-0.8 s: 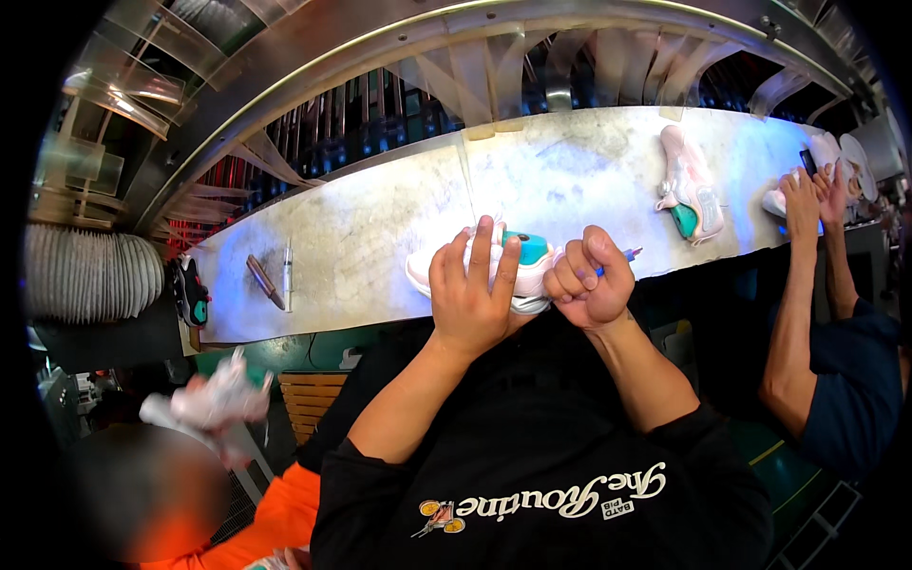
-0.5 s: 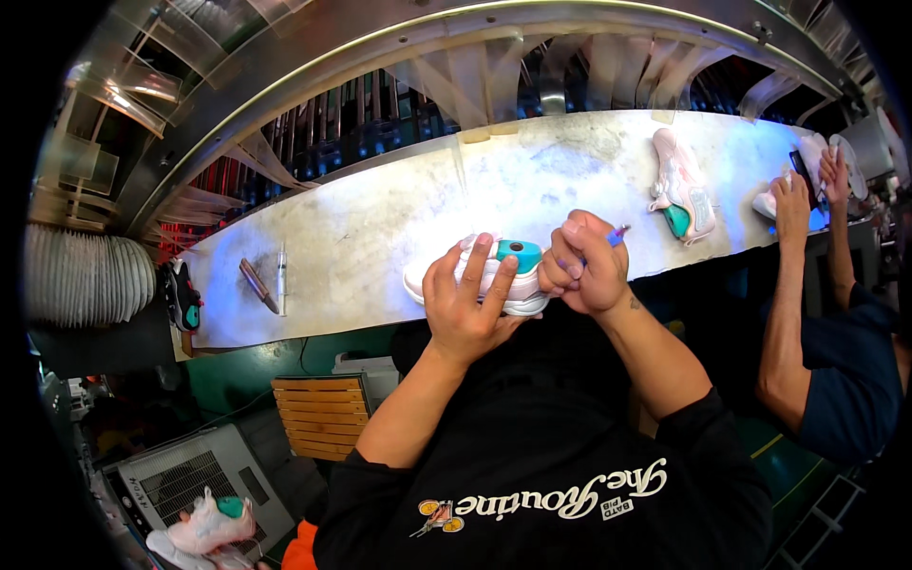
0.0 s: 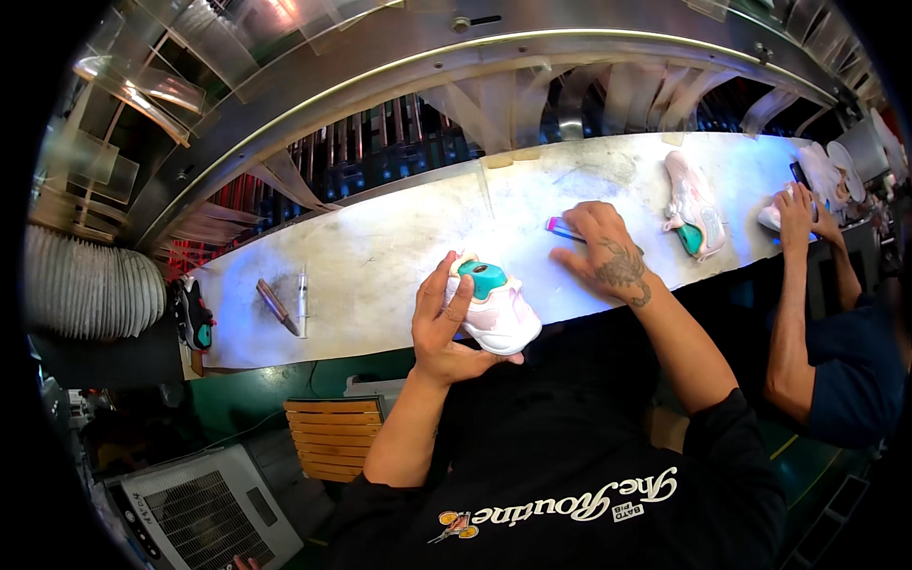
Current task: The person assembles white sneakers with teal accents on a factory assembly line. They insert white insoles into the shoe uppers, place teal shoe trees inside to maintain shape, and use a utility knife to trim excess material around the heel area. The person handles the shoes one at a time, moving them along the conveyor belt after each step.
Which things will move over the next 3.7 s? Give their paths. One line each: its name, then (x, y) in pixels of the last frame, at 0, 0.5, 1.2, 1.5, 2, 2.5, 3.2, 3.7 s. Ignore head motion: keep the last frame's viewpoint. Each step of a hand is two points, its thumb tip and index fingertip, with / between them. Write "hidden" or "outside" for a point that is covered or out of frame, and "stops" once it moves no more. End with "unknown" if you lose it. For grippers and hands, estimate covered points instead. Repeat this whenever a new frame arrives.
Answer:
white sneaker with teal shoe tree: (493, 304) (478, 314) (499, 300) (505, 295) (512, 276) (525, 317) (442, 331) (412, 253)
left hand: (526, 355)/(477, 271) (509, 357)/(460, 278) (519, 335)/(488, 270) (532, 317)/(523, 265) (554, 313)/(531, 244) (511, 359)/(506, 264) (423, 325)/(424, 304) (396, 280)/(386, 261)
right hand: (558, 266)/(563, 218) (497, 373)/(446, 291) (508, 357)/(491, 247) (525, 341)/(542, 259) (545, 286)/(541, 253) (535, 362)/(510, 270) (463, 382)/(461, 270) (573, 260)/(590, 224)

